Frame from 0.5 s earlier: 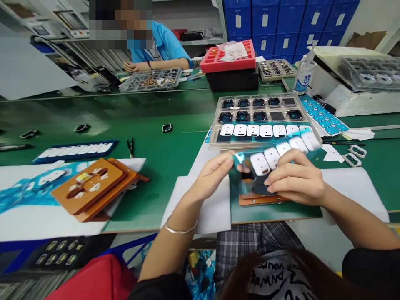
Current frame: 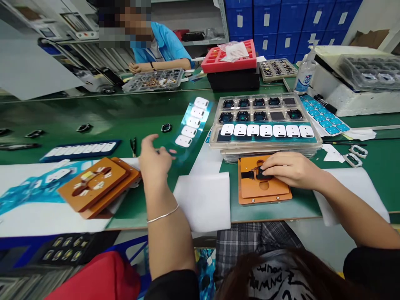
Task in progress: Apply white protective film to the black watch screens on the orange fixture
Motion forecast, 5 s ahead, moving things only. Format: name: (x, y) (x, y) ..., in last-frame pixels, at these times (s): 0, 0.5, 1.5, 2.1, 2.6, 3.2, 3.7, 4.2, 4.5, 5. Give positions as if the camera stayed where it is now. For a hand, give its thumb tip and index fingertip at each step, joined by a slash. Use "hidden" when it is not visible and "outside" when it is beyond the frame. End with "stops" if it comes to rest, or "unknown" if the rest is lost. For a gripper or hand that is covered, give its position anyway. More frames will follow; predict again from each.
blue backing strip with white films: (191, 127) (191, 132) (193, 147) stops
black watch screen: (294, 115) (294, 115) (308, 114) (287, 165) (272, 173) (260, 163) (254, 168) (253, 176) (252, 169) (261, 172)
right hand: (271, 172)/(265, 178) (273, 169)/(265, 180) (300, 125)/(294, 120) (288, 158)/(278, 159) (271, 183)/(273, 169) (269, 170)/(262, 161) (261, 173)/(260, 163) (254, 184)/(257, 183) (256, 179)/(250, 165) (263, 180)/(259, 166)

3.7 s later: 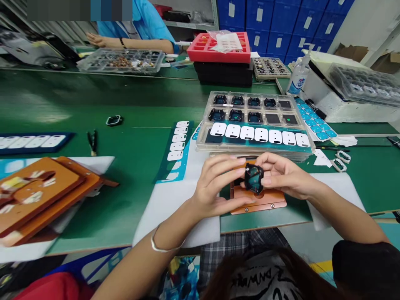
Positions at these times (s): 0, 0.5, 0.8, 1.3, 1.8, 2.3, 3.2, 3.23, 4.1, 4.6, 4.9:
white film piece with black underside: hidden hidden hidden hidden hidden hidden hidden hidden (244, 194) (258, 188) (289, 175)
black watch screen: (253, 178) (252, 187) (251, 179) (257, 179) (258, 178) (262, 180) (271, 184) (271, 184) (242, 194) (235, 175) hidden
left hand: (253, 201)/(248, 173) (250, 212)/(247, 166) (243, 199)/(242, 157) (226, 163)/(232, 152) (229, 165)/(235, 153) (195, 159)/(204, 163) (230, 185)/(230, 170) (235, 189)/(233, 170) (249, 221)/(249, 174) (242, 202)/(231, 165) (203, 161)/(171, 127)
right hand: (260, 184)/(257, 170) (251, 194)/(255, 193) (253, 189)/(250, 176) (258, 187)/(254, 172) (258, 189)/(252, 175) (237, 207)/(227, 176) (256, 192)/(252, 174) (254, 191)/(251, 173) (247, 187)/(243, 190) (263, 182)/(267, 188) (291, 170)/(291, 174)

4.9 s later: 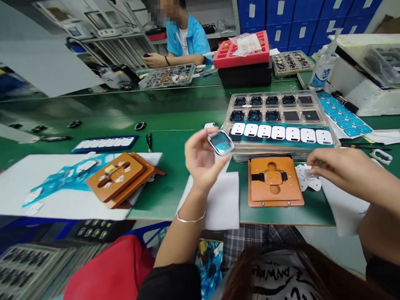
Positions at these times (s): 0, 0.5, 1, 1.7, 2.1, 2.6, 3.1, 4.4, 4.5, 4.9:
blue backing strip with white films: (279, 135) (279, 135) (279, 135) (262, 142) (271, 152) (267, 139) (271, 138) (237, 118) stops
white film piece with black underside: (238, 129) (238, 129) (238, 129) (231, 148) (250, 177) (262, 169) (267, 179) (274, 178) stops
white film piece with black underside: (251, 130) (251, 130) (251, 130) (246, 145) (259, 166) (265, 154) (270, 161) (231, 134) stops
black watch screen: (221, 143) (186, 146) (171, 113) stops
left hand: (224, 156)/(200, 127) (192, 146)/(179, 143) (197, 139)/(187, 136) (221, 135)/(222, 142) (233, 150)/(229, 162) (258, 171)/(246, 173) (264, 176)/(252, 185) (252, 177)/(253, 173) (254, 177)/(255, 173) (254, 171)/(251, 169)
right hand: (310, 168)/(310, 172) (305, 171)/(297, 168) (304, 167)/(296, 166) (293, 145)/(283, 151) (299, 142)/(292, 147) (263, 180)/(268, 182) (254, 184)/(271, 186) (283, 142)/(279, 142) (281, 129)/(277, 125) (272, 119)/(277, 115)

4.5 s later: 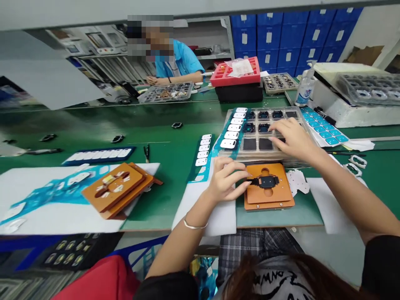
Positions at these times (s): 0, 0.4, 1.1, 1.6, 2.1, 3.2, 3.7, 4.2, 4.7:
black watch screen: (264, 128) (264, 129) (273, 178) (268, 181) (267, 181) (283, 183) (281, 182) (268, 179) (268, 179)
left hand: (250, 181)/(251, 178) (250, 176)/(248, 175) (263, 209)/(271, 189) (261, 195)/(264, 175) (261, 191)/(263, 176) (254, 179)/(257, 174) (254, 178)/(258, 175) (251, 176)/(253, 171) (249, 179)/(251, 170)
right hand: (272, 139)/(269, 136) (265, 131)/(268, 128) (274, 183)/(275, 177) (266, 189)/(266, 181) (267, 188)/(264, 183) (290, 184)/(273, 177) (283, 191)/(277, 182) (269, 185)/(266, 174) (268, 185)/(267, 174)

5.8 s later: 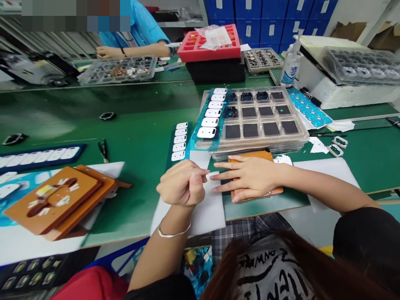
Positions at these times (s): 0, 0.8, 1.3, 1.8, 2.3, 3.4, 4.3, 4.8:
white film piece with black underside: hidden (238, 178) (236, 177) (243, 180) (236, 174) (240, 180) (281, 165) hidden
black watch screen: hidden (240, 172) (234, 177) (239, 181) (231, 175) (236, 181) (237, 180) (243, 184)
left hand: (198, 176)/(210, 174) (246, 192)/(239, 165) (248, 199)/(237, 155) (250, 199)/(247, 158) (243, 199)/(231, 158) (248, 198)/(237, 176) (246, 203)/(229, 173) (245, 204)/(247, 170)
right hand: (233, 203)/(213, 194) (245, 175)/(242, 169) (243, 173)/(244, 168) (241, 176)/(244, 175) (260, 172)/(267, 177) (247, 176)/(240, 174) (284, 163)/(285, 167) (261, 166)/(251, 169)

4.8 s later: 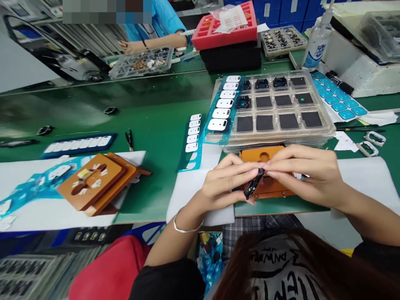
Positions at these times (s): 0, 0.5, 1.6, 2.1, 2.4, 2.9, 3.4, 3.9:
blue backing strip with white films: (224, 106) (224, 106) (224, 106) (224, 106) (222, 106) (249, 127) (242, 119) (231, 123)
white film piece with black underside: (217, 125) (217, 125) (217, 125) (217, 125) (218, 126) (243, 158) (261, 162) (280, 140)
black watch screen: (254, 183) (256, 185) (157, 116) stops
left hand: (256, 206)/(260, 170) (254, 206)/(269, 173) (183, 141)/(169, 136) (186, 117)/(192, 129) (218, 123)/(205, 135) (239, 155)/(231, 165) (251, 167)/(250, 173) (225, 145)/(229, 148)
right hand: (276, 165)/(265, 168) (260, 182)/(259, 176) (264, 179)/(260, 177) (265, 175)/(261, 177) (267, 171)/(265, 171) (255, 171)/(244, 159) (260, 168)/(253, 157) (288, 136)/(278, 126)

